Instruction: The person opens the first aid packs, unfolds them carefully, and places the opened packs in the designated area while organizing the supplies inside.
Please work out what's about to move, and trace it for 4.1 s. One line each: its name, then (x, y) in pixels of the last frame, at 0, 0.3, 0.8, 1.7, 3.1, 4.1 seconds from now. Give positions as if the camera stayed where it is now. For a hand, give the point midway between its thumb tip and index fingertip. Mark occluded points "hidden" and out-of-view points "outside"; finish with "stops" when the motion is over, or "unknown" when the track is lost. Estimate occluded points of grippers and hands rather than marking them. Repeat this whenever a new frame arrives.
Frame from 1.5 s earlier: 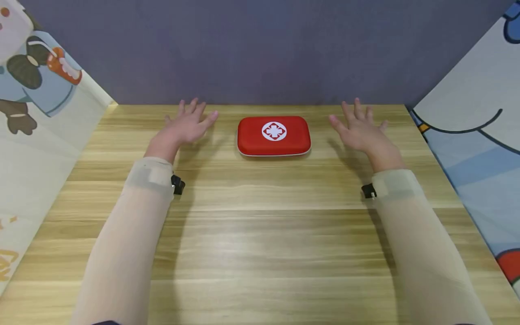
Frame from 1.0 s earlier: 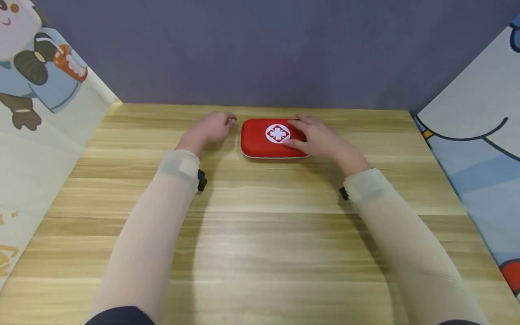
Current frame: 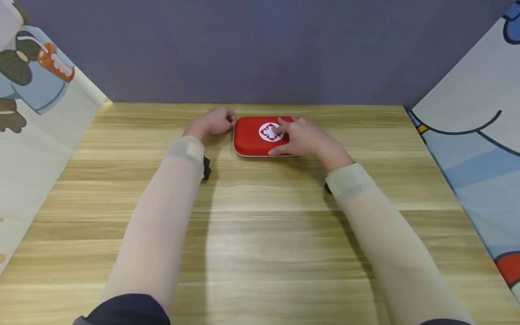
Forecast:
left hand: (234, 124) (229, 130) (222, 152) (230, 161) (236, 168) (222, 158)
right hand: (274, 141) (274, 141) (271, 142) (269, 148) (264, 161) (273, 162)

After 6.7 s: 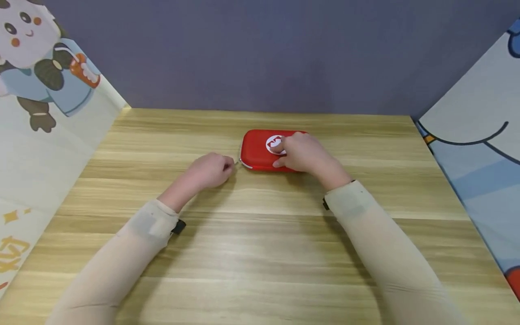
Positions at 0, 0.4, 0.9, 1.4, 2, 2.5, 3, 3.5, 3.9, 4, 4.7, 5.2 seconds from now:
red zippered first aid case: (275, 150) (276, 150) (276, 150) (276, 150) (268, 154) (266, 152) (268, 149) (271, 153) (278, 155) (278, 156) (285, 157) (282, 160)
left hand: (232, 172) (235, 178) (242, 180) (243, 178) (251, 147) (251, 153) (254, 141) (245, 151) (239, 157) (238, 157) (237, 155) (239, 172)
right hand: (276, 158) (276, 157) (275, 156) (276, 156) (280, 160) (268, 164) (264, 160) (279, 141) (311, 145) (314, 147) (332, 162) (326, 170)

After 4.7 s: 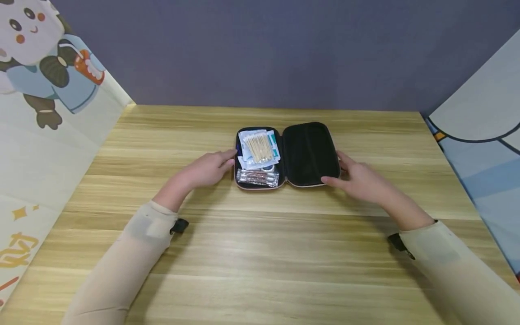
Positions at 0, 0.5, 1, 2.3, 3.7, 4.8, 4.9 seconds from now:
clear packet of cotton swabs: (258, 149) (258, 149) (258, 149) (264, 143) (307, 162) (312, 153) (311, 154)
left hand: (237, 154) (239, 171) stops
right hand: (333, 162) (326, 171) (316, 154) (268, 134) (315, 154) (318, 147) (316, 146)

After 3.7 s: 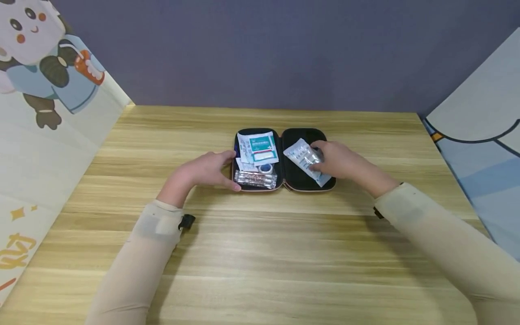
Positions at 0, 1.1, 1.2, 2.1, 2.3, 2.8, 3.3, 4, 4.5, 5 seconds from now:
clear packet of cotton swabs: (307, 162) (311, 153) (310, 153) (301, 152) (301, 152) (302, 152) (302, 160) stops
teal and white wipe sachet: (262, 148) (262, 148) (262, 148) (262, 148) (262, 148) (262, 148) (267, 147) (302, 143) (323, 148) (323, 146)
right hand: (315, 154) (317, 148) (315, 146) (313, 145) (313, 145) (301, 134) (274, 152) (312, 145) (333, 152) (332, 151)

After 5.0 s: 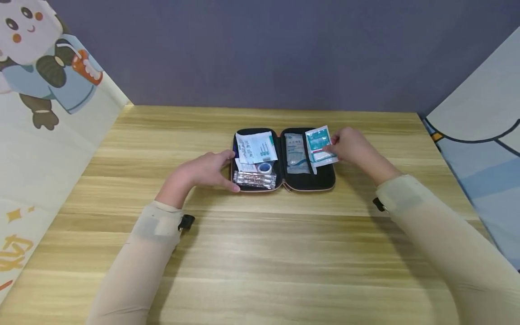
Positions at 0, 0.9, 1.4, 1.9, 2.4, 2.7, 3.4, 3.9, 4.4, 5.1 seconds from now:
teal and white wipe sachet: (322, 146) (301, 148) stops
white printed dressing packets: (256, 148) (256, 148) (256, 148) (256, 148) (253, 146) (258, 136) (323, 128) (330, 142) (326, 141) (323, 146)
right hand: (331, 151) (313, 151) (315, 150) (277, 143) (271, 156) (280, 139) (346, 132) (345, 140) (337, 138) (334, 148)

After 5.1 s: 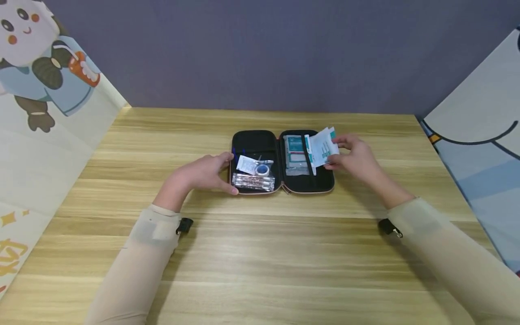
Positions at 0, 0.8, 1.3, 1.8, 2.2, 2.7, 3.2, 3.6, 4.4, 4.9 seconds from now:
white printed dressing packets: (322, 147) (315, 151) (312, 152) stops
bundle of wrapped iodine swab sticks: (253, 182) (253, 182) (253, 182) (253, 182) (253, 182) (253, 182) (253, 182) (254, 182) (256, 177) (296, 158)
right hand: (333, 149) (319, 153) (320, 161) (319, 165) (319, 162) (299, 155) (265, 179) (266, 186) (271, 177) (312, 160)

